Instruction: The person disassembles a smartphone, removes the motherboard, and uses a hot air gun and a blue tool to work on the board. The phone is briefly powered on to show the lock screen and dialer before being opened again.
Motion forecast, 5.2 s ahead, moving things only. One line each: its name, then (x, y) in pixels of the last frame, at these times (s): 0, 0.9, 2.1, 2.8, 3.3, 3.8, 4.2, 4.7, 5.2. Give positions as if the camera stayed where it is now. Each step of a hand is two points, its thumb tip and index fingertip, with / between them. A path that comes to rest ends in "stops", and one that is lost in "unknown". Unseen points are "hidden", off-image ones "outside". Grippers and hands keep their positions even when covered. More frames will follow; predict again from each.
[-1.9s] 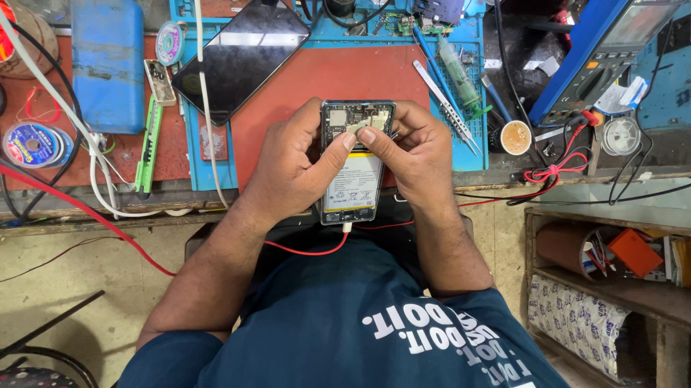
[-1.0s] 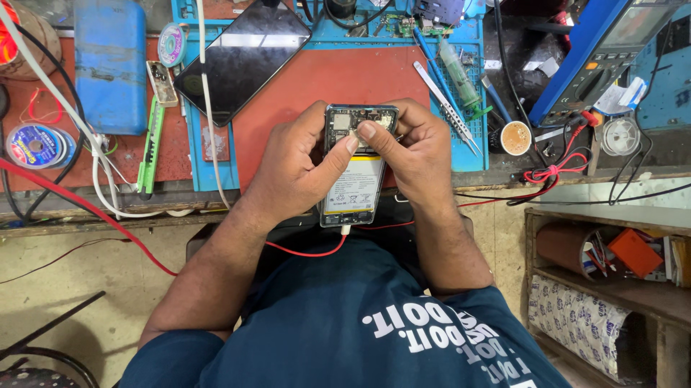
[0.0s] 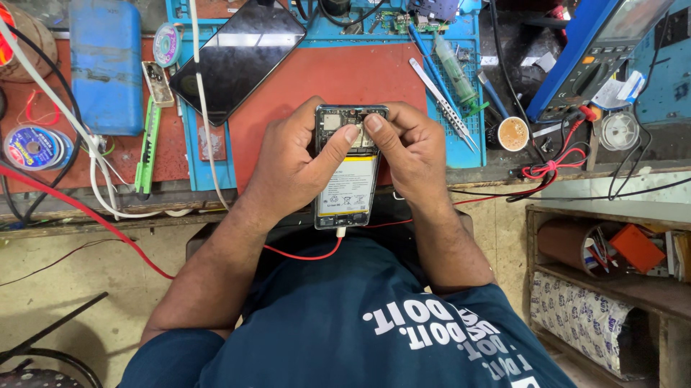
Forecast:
left hand: (354, 133)/(341, 133) (347, 130)/(333, 133) (345, 132)/(335, 135) (336, 146)/(338, 135) stops
right hand: (374, 123)/(365, 122) (362, 138)/(359, 118) (352, 151)/(355, 120) (358, 144)/(364, 119) (360, 143)/(366, 118) (352, 138)/(359, 126) stops

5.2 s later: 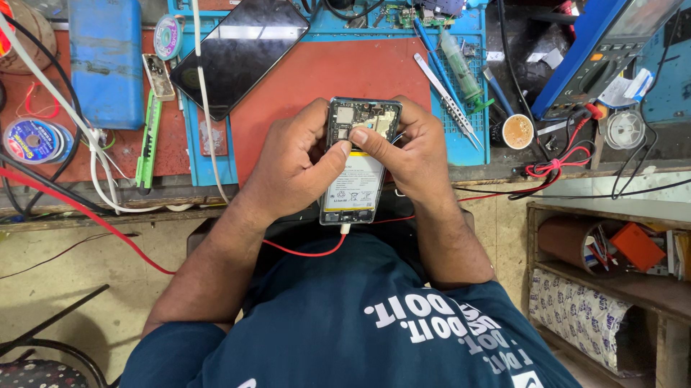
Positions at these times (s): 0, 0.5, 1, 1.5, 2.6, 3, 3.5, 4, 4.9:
smartphone with exposed battery and board: (355, 162) (355, 161) (355, 162) (353, 162) (353, 162) (350, 159) (350, 159) (354, 142) (321, 127)
left hand: (346, 146)/(347, 134) (345, 146)/(347, 134) (344, 146)/(346, 136) (343, 145)/(346, 131) (358, 126)/(350, 125) (356, 122)/(346, 123) (356, 125)/(344, 126) (364, 131)/(342, 77) (279, 125)/(338, 92)
right hand: (358, 135)/(365, 123) (358, 136)/(364, 124) (358, 135)/(363, 123) (381, 118)/(369, 125) (376, 123)/(364, 121) (372, 143)/(362, 113) (371, 144)/(361, 116) (378, 129)/(375, 96) (359, 162)/(367, 124)

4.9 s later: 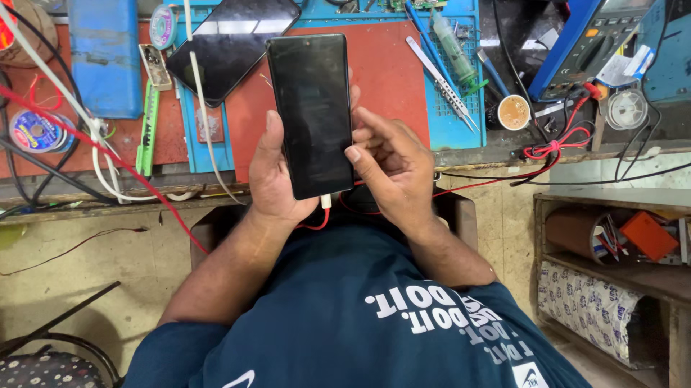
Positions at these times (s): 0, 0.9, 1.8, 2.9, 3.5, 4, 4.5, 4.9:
smartphone with exposed battery and board: (313, 116) (318, 138) (328, 124) stops
left hand: (269, 114)/(330, 81) (317, 112)/(315, 89) (278, 81)/(346, 77) (274, 89)/(337, 79) (274, 89)/(337, 85) (273, 91)/(336, 86) (276, 91)/(333, 81) (273, 90)/(333, 79)
right hand: (353, 152)/(360, 114) (351, 172)/(357, 133) (366, 152)/(385, 118) (363, 195)/(363, 185) (354, 211)/(345, 205) (349, 211)/(354, 205) (320, 206)/(323, 160) (351, 193)/(357, 154)

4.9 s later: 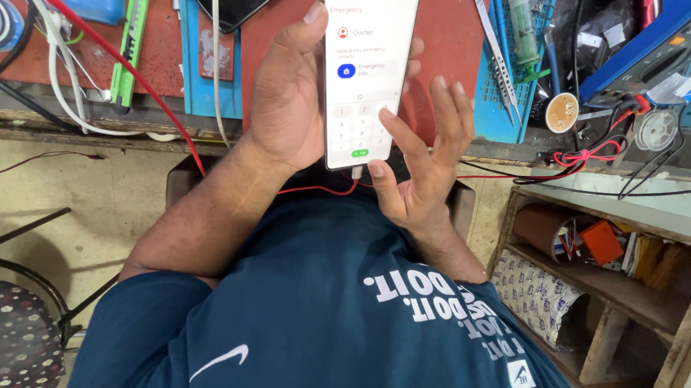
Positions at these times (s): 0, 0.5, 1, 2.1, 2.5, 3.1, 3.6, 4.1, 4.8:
smartphone with exposed battery and board: (367, 78) (365, 80) (365, 78) (363, 76) (344, 67) (332, 55) (334, 51) (346, 66) (383, 163)
red charging cable with white plug: (329, 191) (329, 191) (329, 191) (329, 191) (329, 191) (342, 174) (339, 166) (207, 107) (207, 107)
left hand: (309, 11)/(384, 14) (309, 12)/(387, 20) (308, 9)/(386, 15) (306, 5)/(386, 13) outside/(361, 1) (252, 5)/outside (255, 2)/outside (281, 14)/outside (379, 155)/(389, 134)
right hand: (371, 161)/(384, 116) (339, 175)/(346, 130) (353, 171)/(359, 136) (343, 184)/(345, 150) (392, 167)/(410, 160) (354, 149)/(371, 146) (354, 162)/(370, 171) (348, 157)/(361, 135) (418, 174)/(423, 132)

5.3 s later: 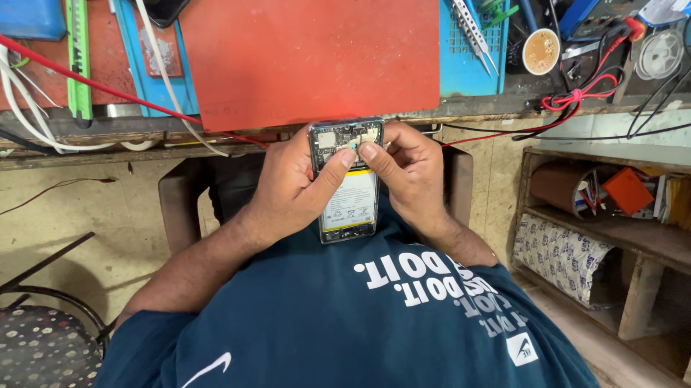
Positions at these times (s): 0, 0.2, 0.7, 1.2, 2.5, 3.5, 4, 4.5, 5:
smartphone with exposed battery and board: (348, 180) (348, 179) (347, 180) (347, 180) (349, 184) (349, 180) (329, 123) (362, 127) (356, 113)
left hand: (348, 155)/(351, 139) (348, 152)/(350, 133) (347, 151)/(351, 132) (348, 152)/(352, 133) (331, 170)/(351, 139) (333, 168)/(347, 134) (313, 130)/(315, 100) (320, 107)/(339, 82) (311, 86)/(333, 62)
right hand: (366, 149)/(366, 155) (366, 148)/(366, 152) (365, 146)/(364, 147) (367, 145)/(367, 147) (361, 165)/(363, 134) (362, 161)/(365, 135) (327, 203)/(373, 116) (426, 140)/(344, 131) (413, 121)/(336, 107)

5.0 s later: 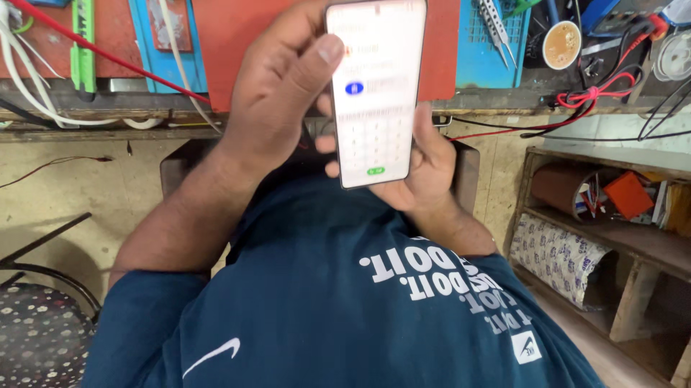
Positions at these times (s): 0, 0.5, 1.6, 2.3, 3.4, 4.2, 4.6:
smartphone with exposed battery and board: (375, 92) (409, 47) (370, 1) (377, 3) (364, 1) (313, 74) (326, 86)
silver perforated tweezers: (492, 18) (492, 18) (492, 18) (492, 18) (492, 18) (478, 2) (493, 36)
left hand: (334, 57)/(356, 36) (391, 145)/(356, 36) (369, 129)/outside (367, 129)/outside (376, 128)/outside (309, 69)/(335, 17) (327, 102)/(341, 29)
right hand: (431, 104)/(353, 87) (475, 50)/(396, 35) outside (465, 51)/(431, 27) (368, 89)/outside (483, 31)/(487, 12) (478, 36)/(492, 27)

